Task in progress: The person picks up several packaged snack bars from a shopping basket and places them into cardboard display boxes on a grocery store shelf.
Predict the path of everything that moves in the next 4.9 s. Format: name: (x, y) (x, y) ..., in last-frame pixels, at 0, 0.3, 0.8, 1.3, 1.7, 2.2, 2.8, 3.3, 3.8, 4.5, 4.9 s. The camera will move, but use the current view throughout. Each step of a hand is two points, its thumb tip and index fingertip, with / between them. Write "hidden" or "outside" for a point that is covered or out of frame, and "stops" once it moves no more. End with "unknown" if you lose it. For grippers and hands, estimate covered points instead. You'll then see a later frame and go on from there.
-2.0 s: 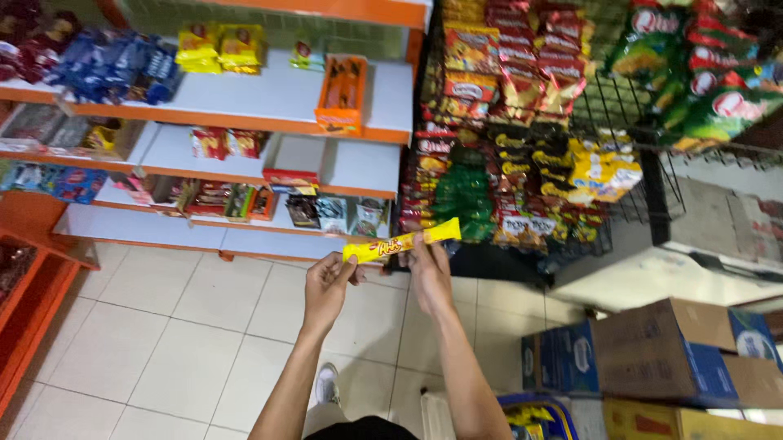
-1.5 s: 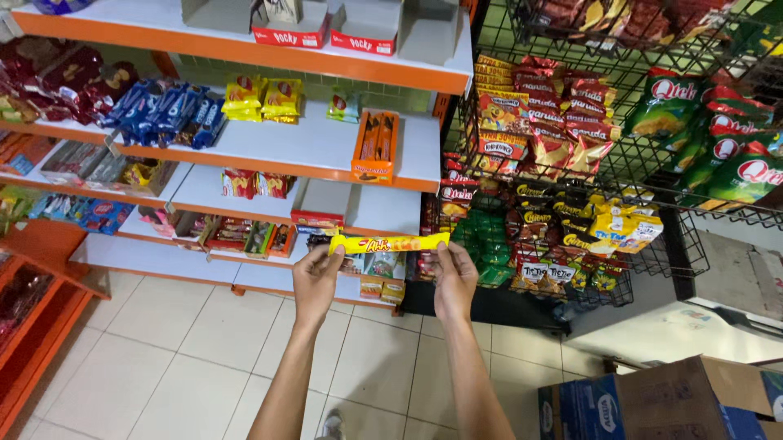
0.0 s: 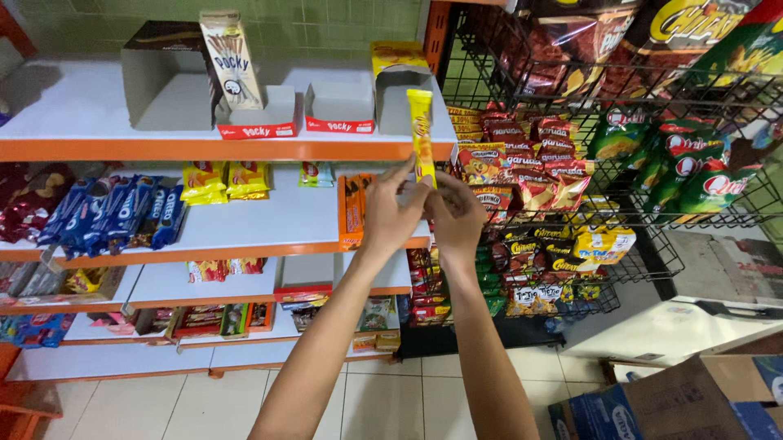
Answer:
yellow snack bar: (422, 138) (413, 111) (418, 103) (428, 104) stops
yellow snack bar: hidden hidden hidden hidden hidden hidden hidden outside (526, 436) (460, 338) (421, 202)
yellow snack bar: hidden hidden hidden hidden hidden hidden hidden outside (603, 439) (488, 336) (472, 210)
left hand: (430, 177)/(418, 154) (419, 142)/(411, 128) (420, 130)/(415, 116) (447, 261)/(456, 239) (537, 412)/(539, 405) outside outside outside outside (461, 386)/(438, 364) (424, 260)/(399, 240)
right hand: (429, 189)/(432, 175) (428, 141)/(429, 128) (427, 128)/(430, 119) (519, 270)/(501, 252) outside/(617, 437) outside outside outside outside (476, 378)/(481, 353) (458, 261)/(470, 239)

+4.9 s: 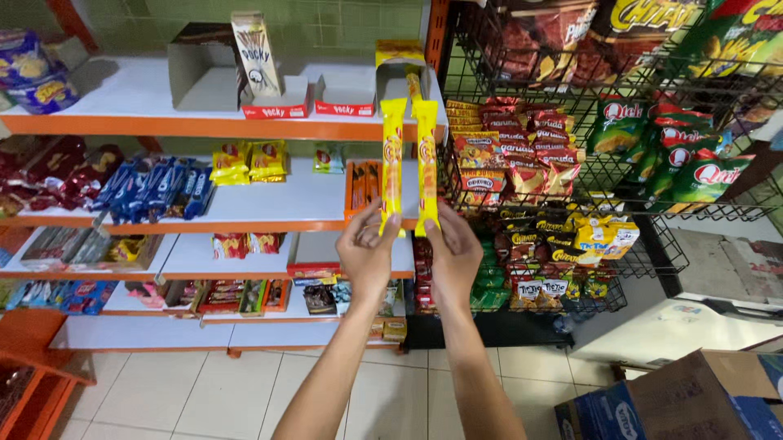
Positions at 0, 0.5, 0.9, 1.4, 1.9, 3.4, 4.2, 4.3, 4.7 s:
yellow snack bar: (391, 165) (390, 122) (390, 99) (387, 90) (394, 89) stops
yellow snack bar: (427, 165) (407, 121) (405, 101) (402, 94) (410, 89) stops
yellow snack bar: hidden hidden hidden hidden hidden outside outside outside (517, 391)
left hand: (397, 221)/(377, 205) (405, 144)/(389, 132) (398, 118)/(389, 104) (392, 122)/(394, 108) (406, 148)/(408, 142) outside outside outside/(535, 439) (472, 397)/(467, 385)
right hand: (425, 219)/(439, 203) (409, 137)/(420, 129) (407, 119)/(416, 108) (408, 119)/(409, 104) (425, 160)/(424, 143) outside outside outside (562, 381)/(556, 373)

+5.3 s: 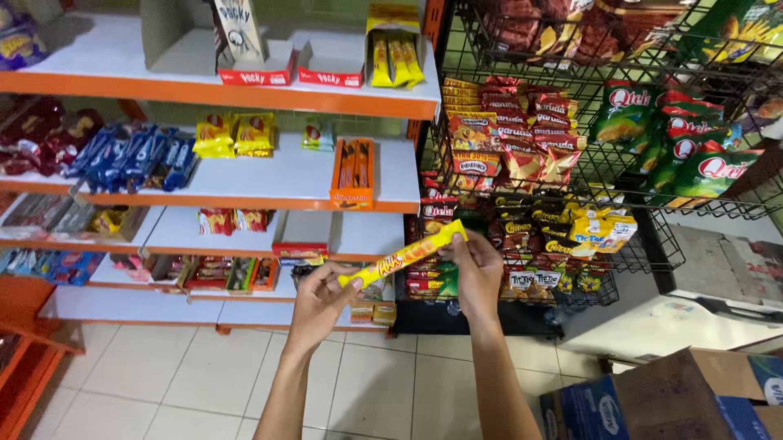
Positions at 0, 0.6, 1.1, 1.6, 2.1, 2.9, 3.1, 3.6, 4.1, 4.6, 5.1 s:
yellow snack bar: (401, 257) (382, 96) (399, 53) (390, 48) (391, 46) hidden hidden hidden hidden hidden hidden
yellow snack bar: hidden hidden hidden hidden hidden hidden hidden outside outside (495, 360) (431, 187)
left hand: (364, 281)/(361, 271) (383, 107)/(371, 86) (375, 117)/(376, 104) (367, 117)/(369, 102) (377, 140)/(382, 127) outside outside outside outside (475, 356)/(471, 340) (434, 248)/(427, 217)
right hand: (456, 235)/(455, 231) (396, 144)/(403, 137) (408, 68)/(418, 67) (389, 51)/(403, 48) (413, 91)/(416, 87) outside outside outside outside (533, 395)/(530, 394) (430, 254)/(440, 228)

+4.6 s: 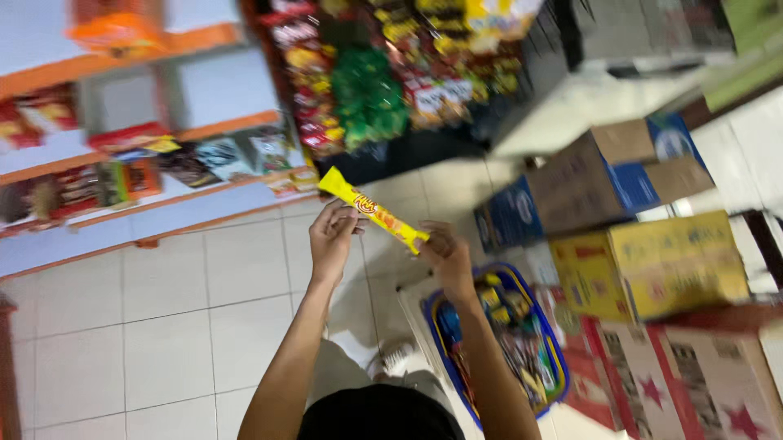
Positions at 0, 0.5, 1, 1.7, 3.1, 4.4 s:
yellow snack bar: (374, 211) outside outside outside hidden hidden
left hand: (356, 213)/(351, 198) (171, 104)/(118, 51) outside outside (435, 277)/(438, 269) (520, 307)/(521, 323)
right hand: (412, 236)/(412, 234) (187, 114)/(190, 67) outside outside (494, 278)/(493, 275) (540, 327)/(536, 331)

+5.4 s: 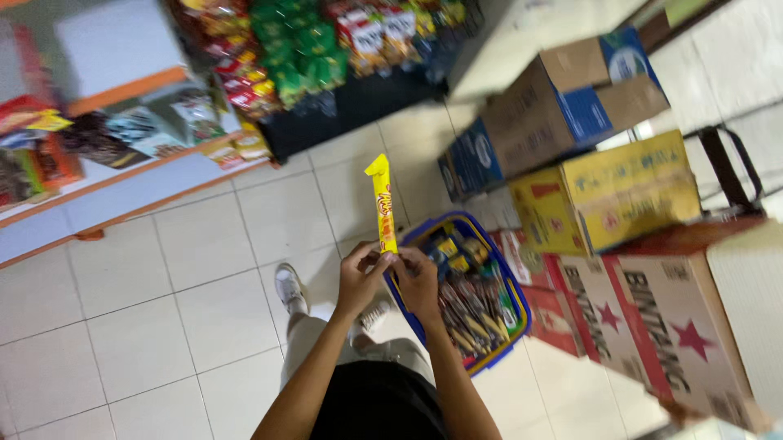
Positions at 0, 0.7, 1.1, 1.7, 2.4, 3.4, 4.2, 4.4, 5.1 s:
yellow snack bar: (383, 205) (115, 174) outside outside outside hidden hidden hidden hidden
left hand: (394, 253)/(392, 242) (12, 132)/outside outside outside outside (344, 193)/(351, 187) (400, 254)/(404, 244) stops
right hand: (392, 255)/(390, 252) (207, 209)/(201, 207) outside outside outside (417, 183)/(410, 182) (468, 242)/(465, 244) (461, 233)/(461, 242) (460, 233)/(461, 244)

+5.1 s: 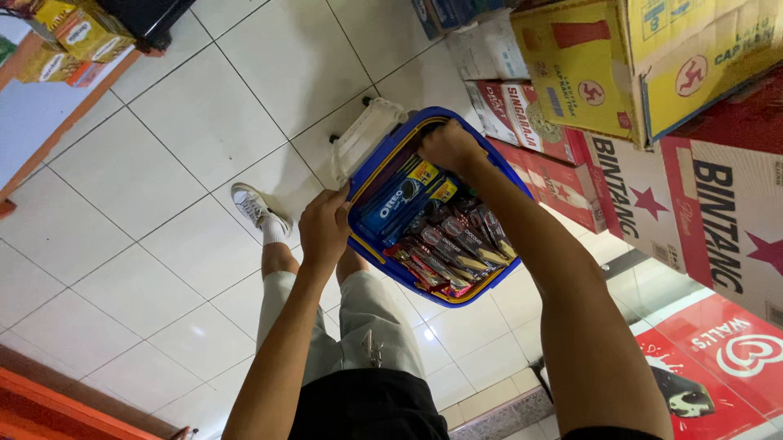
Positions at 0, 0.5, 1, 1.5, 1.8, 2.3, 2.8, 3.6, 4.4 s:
yellow snack bar: hidden (446, 136) (469, 177) (443, 216) (293, 238) outside hidden hidden hidden
left hand: (345, 203)/(350, 183) (346, 203)/(350, 184) (419, 208)/(396, 169) (387, 219)/(382, 203) (201, 234)/(190, 204) unknown
right hand: (433, 136)/(438, 153) (456, 136)/(461, 143) (519, 179)/(519, 178) (516, 228)/(557, 208) (385, 274)/(375, 244) outside unknown

